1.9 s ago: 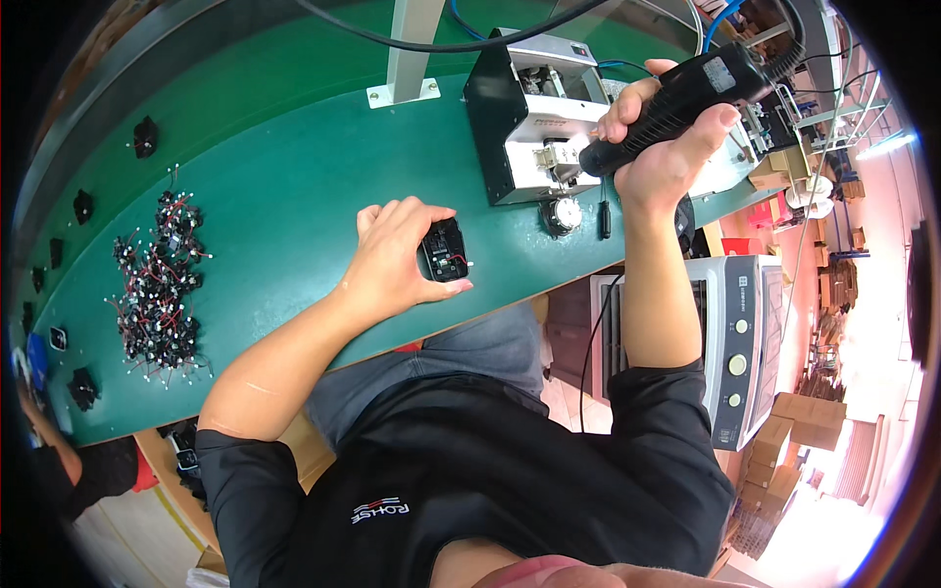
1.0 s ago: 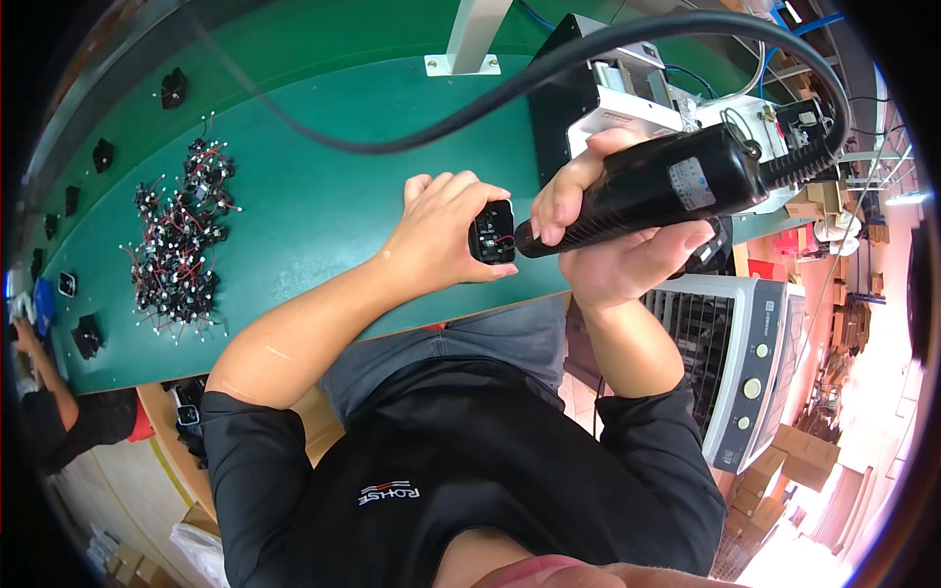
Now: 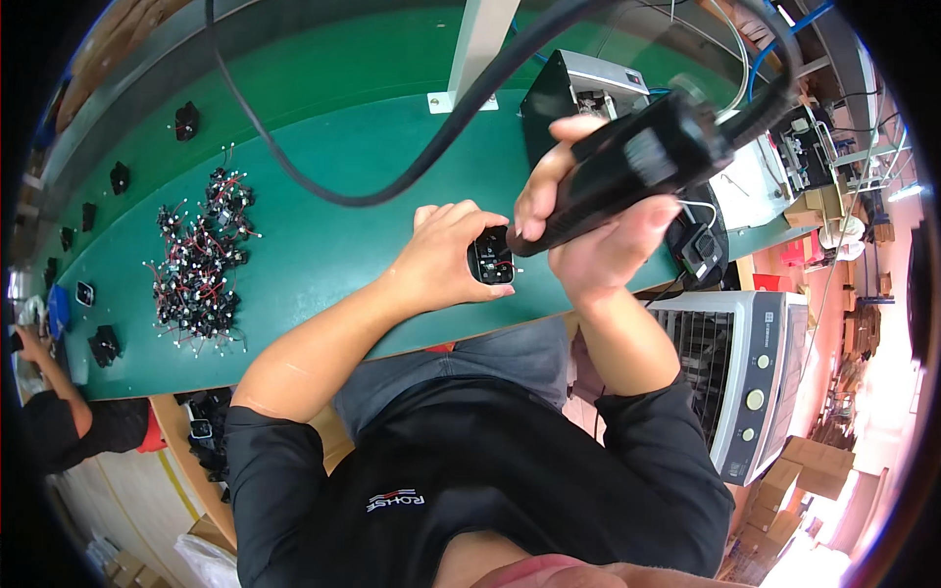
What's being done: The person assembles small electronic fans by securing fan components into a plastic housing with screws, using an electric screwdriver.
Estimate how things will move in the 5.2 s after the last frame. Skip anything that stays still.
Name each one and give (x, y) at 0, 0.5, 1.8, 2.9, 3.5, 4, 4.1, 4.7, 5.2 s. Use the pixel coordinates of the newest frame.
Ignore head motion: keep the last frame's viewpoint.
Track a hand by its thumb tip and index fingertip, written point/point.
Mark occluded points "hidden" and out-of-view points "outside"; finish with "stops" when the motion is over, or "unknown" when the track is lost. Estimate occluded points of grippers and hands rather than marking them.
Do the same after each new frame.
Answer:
black electric screwdriver: (620, 173) (605, 192) (228, 203) (256, 163) (241, 212) (438, 105) (460, 114) (469, 129) (451, 131)
black plastic housing: (491, 256) (492, 251) (238, 101) stops
black plastic housing: hidden hidden hidden hidden (231, 431) (394, 229) (353, 197) (377, 169) (394, 197)
small black component with red wire: hidden hidden hidden hidden hidden (387, 126) (406, 132) (419, 151) (410, 178)
left hand: (503, 294)/(502, 226) (505, 290)/(503, 225) (247, 446)/(240, 439) (225, 414)/(207, 419) (215, 439)/(214, 400) (394, 211)/(395, 193) (365, 186)/(358, 166) (376, 163)/(375, 138) (395, 181)/(411, 160)
right hand: (701, 223)/(555, 123) (650, 237)/(539, 156) (257, 223)/(231, 186) (272, 193)/(256, 163) (275, 240)/(256, 200) (390, 131)/(397, 85) (413, 133)/(418, 91) (428, 144)/(428, 106) (415, 188)/(421, 129)

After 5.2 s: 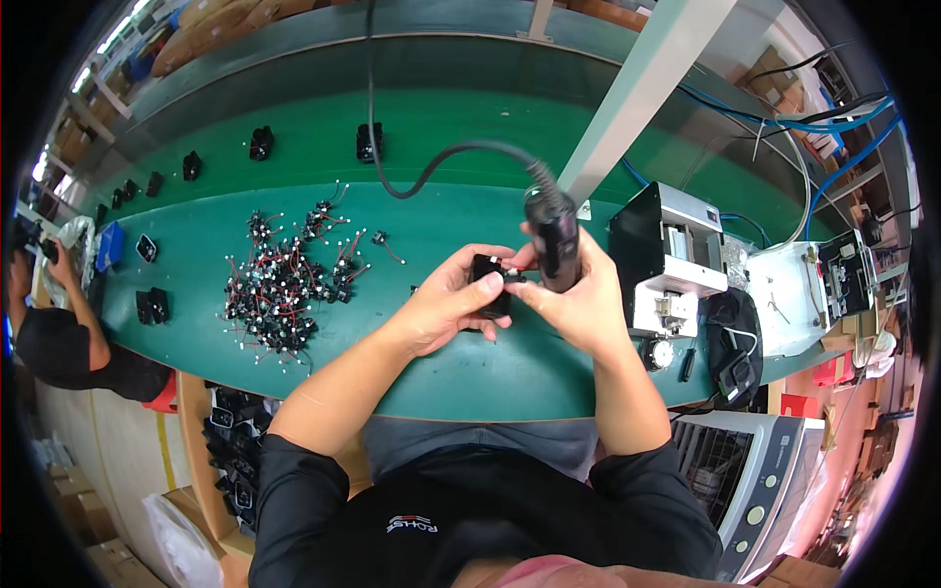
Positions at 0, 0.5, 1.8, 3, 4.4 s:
black electric screwdriver: (554, 243) (550, 255) (506, 274) (777, 307) (662, 328)
black plastic housing: (490, 285) (488, 282) (477, 292) (545, 347) (547, 359)
small black component with red wire: (510, 275) (500, 291) hidden (540, 355) (543, 368)
left hand: (497, 274)/(509, 253) (496, 284)/(509, 247) (505, 306)/(494, 231) (544, 377)/(560, 320) (550, 392)/(552, 333)
right hand: (513, 285)/(529, 233) (514, 300)/(516, 249) (503, 293)/(507, 254) (826, 345)/(788, 253) (730, 374)/(636, 267)

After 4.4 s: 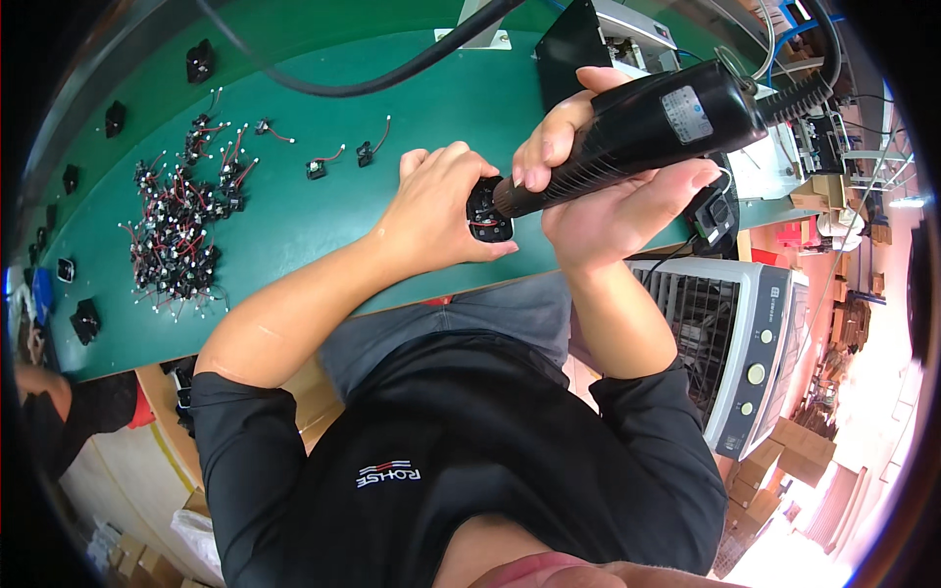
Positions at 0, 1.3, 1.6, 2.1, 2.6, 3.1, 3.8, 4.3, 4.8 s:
black electric screwdriver: (632, 135) (771, 126) (752, 112) (673, 176) (656, 168) (646, 182) (534, 61) (364, 131) (364, 30)
black plastic housing: (490, 210) (494, 206) (494, 205) (493, 206) (491, 208) (486, 208) outside (265, 16) (265, 16)
small black component with red wire: (365, 153) (365, 153) (365, 153) (365, 153) (365, 153) (365, 153) (365, 153) (341, 135) (306, 109)
left hand: (502, 250)/(489, 179) (494, 245)/(489, 173) (495, 245)/(487, 173) (503, 245)/(494, 173) (504, 245)/(494, 173) (505, 245)/(492, 173) (361, 32)/outside (264, 304)/(266, 258) (245, 400)/(229, 394)
right hand: (734, 195)/(580, 63) (839, 181)/(755, 66) (823, 146)/(740, 61) (770, 247)/(641, 99) (752, 237)/(622, 97) (741, 256)/(610, 134) (480, 86)/(485, 37) (392, 162)/(380, 107) (330, 115)/(319, 39)

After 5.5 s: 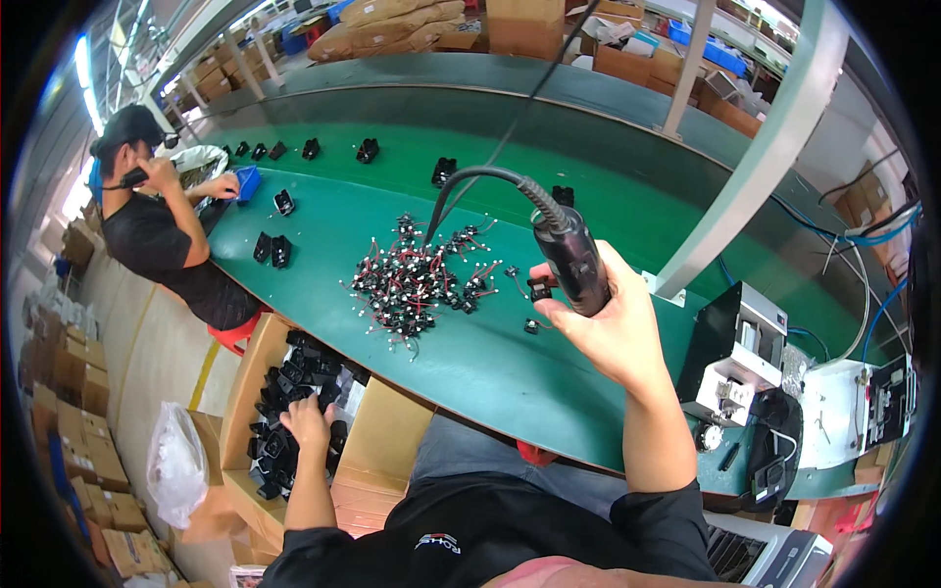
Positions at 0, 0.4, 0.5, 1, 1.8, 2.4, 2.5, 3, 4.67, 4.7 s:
black electric screwdriver: (573, 262) (595, 247) (618, 241) (687, 229) (671, 305) (646, 320) (639, 323) (615, 336) (805, 381) (807, 383)
black plastic housing: hidden (361, 391) (437, 385) (591, 322) (598, 321) (602, 328) (601, 328) (591, 350) (605, 393) (608, 395)
small black component with red wire: (540, 290) (561, 272) (579, 266) (651, 243) (616, 322) (603, 341) (602, 341) hidden (603, 404) (605, 406)
left hand: (330, 409)/(312, 398) (370, 398)/(377, 363) (450, 405)/(464, 362) (608, 334)/(607, 312) (591, 306)/(620, 290) (594, 310)/(620, 301) (595, 312)/(617, 300) (604, 382)/(626, 310) (604, 431)/(617, 385) (605, 431)/(619, 382)
right hand: (543, 309)/(553, 252) (563, 292)/(585, 242) (580, 286)/(602, 241) (644, 266)/(666, 218) (632, 330)/(641, 286) (614, 344)/(625, 316) (613, 344)/(624, 316) (607, 369)/(615, 325) (834, 410)/(811, 343) (835, 408)/(811, 343)

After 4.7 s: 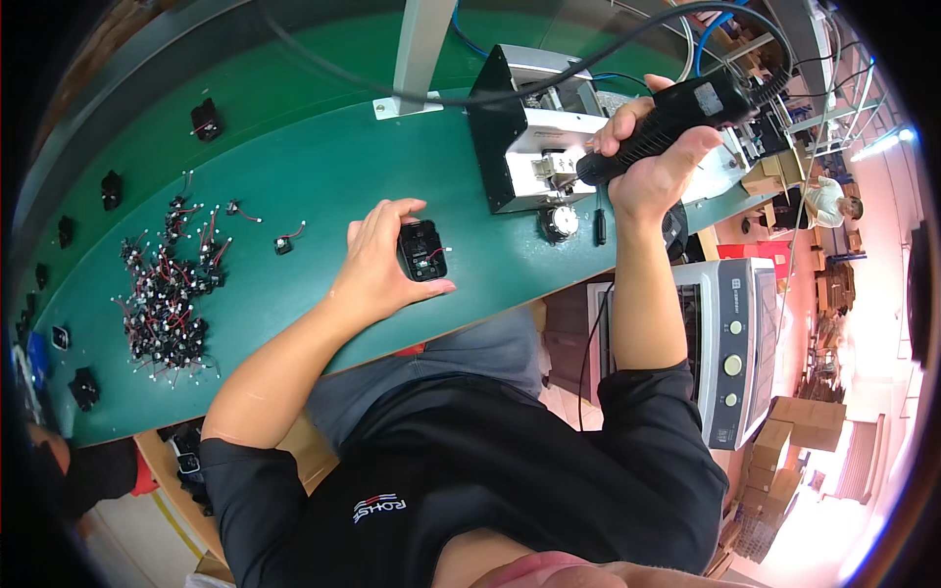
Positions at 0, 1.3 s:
black electric screwdriver: (666, 125) (509, 192)
right hand: (728, 146)/(647, 81) (589, 238)/(453, 152)

